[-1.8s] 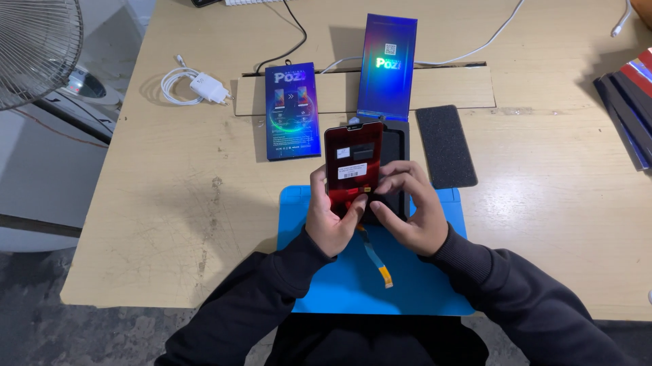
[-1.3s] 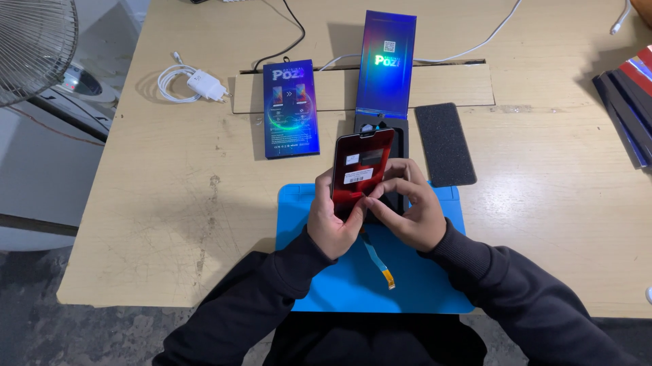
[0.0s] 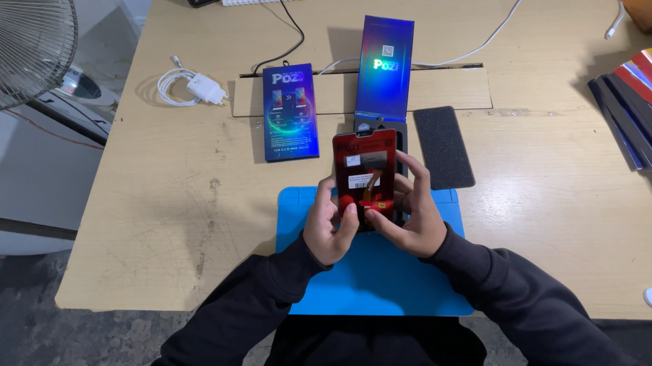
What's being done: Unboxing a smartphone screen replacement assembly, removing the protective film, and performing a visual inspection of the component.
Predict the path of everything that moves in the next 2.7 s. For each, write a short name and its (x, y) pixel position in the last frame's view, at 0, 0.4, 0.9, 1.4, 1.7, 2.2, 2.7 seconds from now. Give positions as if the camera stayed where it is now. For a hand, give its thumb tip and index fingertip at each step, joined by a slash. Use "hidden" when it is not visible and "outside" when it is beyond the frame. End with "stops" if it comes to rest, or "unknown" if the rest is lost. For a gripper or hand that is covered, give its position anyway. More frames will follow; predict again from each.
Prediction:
red-backed phone screen: (365, 178) (361, 181) (360, 183) (355, 185) stops
left hand: (354, 204)/(353, 169) (354, 203)/(350, 180) (361, 208)/(352, 181) (362, 211)/(349, 181) (358, 209)/(347, 182) stops
right hand: (367, 213)/(398, 149) (361, 217)/(382, 157) (363, 221)/(363, 186) (359, 221)/(357, 188) (361, 221)/(360, 191) (359, 222)/(359, 198) (356, 223)/(357, 199)

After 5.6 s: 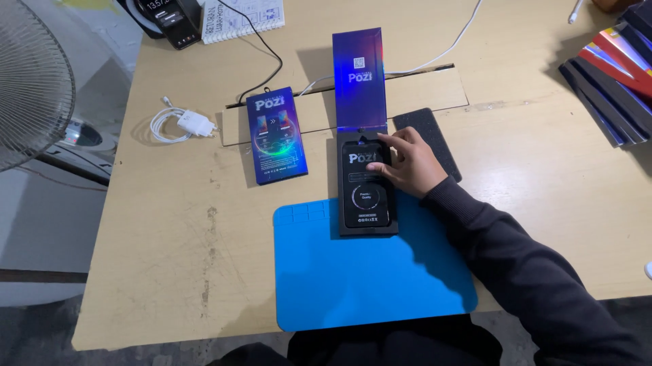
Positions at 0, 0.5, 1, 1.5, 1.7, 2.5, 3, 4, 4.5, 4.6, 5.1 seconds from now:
holographic blue Pozi box: (363, 132) (363, 132) (363, 132) (363, 132) (363, 132) (359, 136) (361, 135) (352, 171) (467, 79) (580, 37) outside
black foam pad: (428, 137) (420, 157) (425, 149) (363, 194) (364, 187) (364, 192) (364, 192) hidden hidden hidden hidden
right hand: (371, 166)/(379, 135) (418, 151)/(437, 123) (432, 146)/(443, 110) (375, 184)/(369, 139) (374, 178)/(373, 134) (381, 153)/(395, 115) (380, 149)/(384, 120) (359, 190)/(365, 152) (469, 141)/(484, 82) (558, 107)/(588, 45) (616, 44)/outside

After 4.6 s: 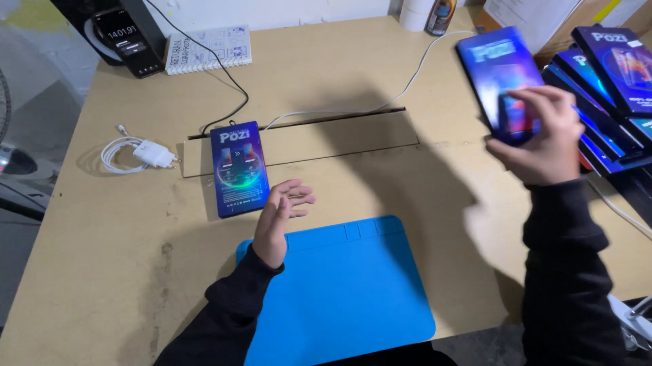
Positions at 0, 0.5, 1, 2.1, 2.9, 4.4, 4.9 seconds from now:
holographic blue Pozi box: (504, 86) (634, 55) hidden hidden hidden hidden hidden
holographic blue Pozi box: (239, 168) (239, 168) (245, 161) (332, 184) (325, 205) (313, 170) (320, 163)
left hand: (282, 196)/(301, 181) (260, 177)/(260, 168) (279, 202)/(244, 172) (316, 215)/(317, 197) (304, 233)/(295, 239) (310, 236)/(310, 203) (317, 244)/(310, 216)
right hand: (492, 141)/(510, 93) (530, 94)/(553, 61) (356, 204)/(349, 192) (337, 245)/(327, 183) (349, 254)/(335, 226) (351, 114)/(362, 87) (344, 133)/(353, 112)

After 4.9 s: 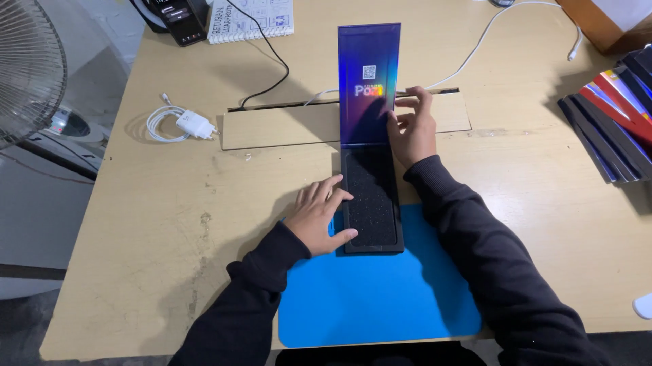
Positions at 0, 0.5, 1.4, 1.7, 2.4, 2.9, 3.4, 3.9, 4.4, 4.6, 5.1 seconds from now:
black foam pad: (371, 198) (369, 199) (339, 194) (310, 196) (297, 186) stops
silver-backed phone screen: hidden hidden (379, 199) (369, 197) (379, 191) (372, 174) (367, 174) (349, 147) (355, 155) (351, 152) (371, 218)
clear printed protective film: hidden hidden hidden (369, 197) (379, 191) (372, 174) (365, 181) (356, 193) (355, 202) (353, 201) (372, 200)
left hand: (354, 231)/(349, 202) (354, 231)/(349, 193) (315, 175)/(308, 153) (309, 187)/(301, 169) (365, 234)/(340, 190) (346, 191)/(344, 173) (352, 204)/(350, 182) (328, 197)/(327, 173) (326, 200)/(324, 166) (327, 198)/(323, 158) (334, 206)/(346, 197)
right hand: (391, 115)/(404, 93) (362, 169)/(361, 155) (368, 158)/(365, 133) (367, 170)/(372, 156) (405, 152)/(408, 127) (425, 161)/(427, 152) (399, 185)/(399, 188) (420, 201)/(423, 200) (402, 199)/(405, 202) (399, 205)/(402, 207) (430, 170)/(428, 177)

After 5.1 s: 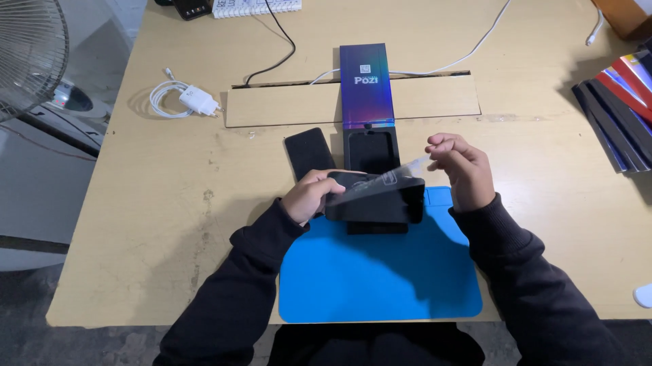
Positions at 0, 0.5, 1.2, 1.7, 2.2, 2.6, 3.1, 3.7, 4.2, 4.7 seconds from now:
silver-backed phone screen: (375, 201) (382, 189) (371, 152) (375, 153) (400, 166) (397, 185) (373, 169) (381, 175) (357, 204) (384, 171)
clear printed protective film: (376, 183) (382, 178) (371, 152) (375, 153) (400, 166) (397, 185) hidden hidden hidden hidden
left hand: (337, 188)/(350, 180) (343, 165)/(363, 172) (330, 155)/(340, 152) (328, 164)/(350, 151) (352, 181)/(360, 154) (371, 195)/(386, 195) (363, 186)/(381, 197) (388, 209)/(372, 159) (346, 173)/(347, 171) (399, 205)/(365, 161)
right hand: (437, 153)/(435, 160) (446, 148)/(443, 153) (438, 150)/(442, 135) (399, 163)/(396, 138) (449, 136)/(428, 124) (440, 144)/(422, 123) (365, 218)/(402, 129) (378, 198)/(372, 151) (369, 220)/(352, 170) (384, 176)/(372, 167)

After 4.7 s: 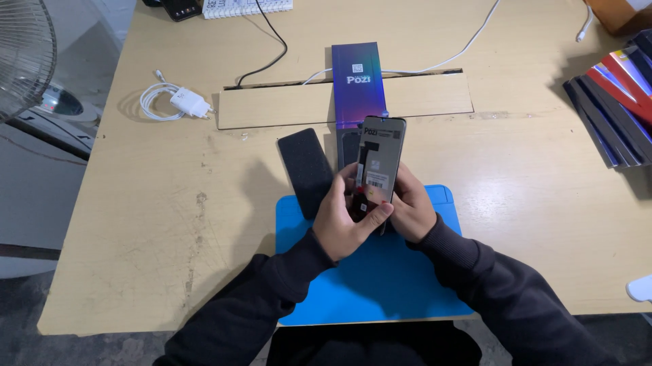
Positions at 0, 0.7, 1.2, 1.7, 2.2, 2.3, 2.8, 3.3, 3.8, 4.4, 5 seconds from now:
silver-backed phone screen: (378, 171) (364, 145) (375, 150) (375, 151) (365, 148) (362, 148) (343, 133) (358, 137) (380, 126) (378, 129) (443, 85)
left hand: (393, 206)/(359, 161) (364, 188)/(348, 157) (368, 195)/(363, 156) (365, 195)/(359, 156) (349, 187)/(353, 154) (347, 181)/(351, 152) (332, 172)/(325, 135) (341, 178)/(340, 138) (373, 197)/(375, 192) (373, 196)/(371, 194) (369, 196)/(376, 175)
right hand: (377, 176)/(365, 168) (374, 182)/(377, 162) (375, 177)/(383, 173) (376, 179)/(384, 177) (362, 202)/(363, 196) (361, 203)/(360, 194) (373, 192)/(368, 184) (380, 189)/(384, 155) (389, 178)/(394, 155) (382, 175)/(388, 153) (429, 136)/(441, 115)

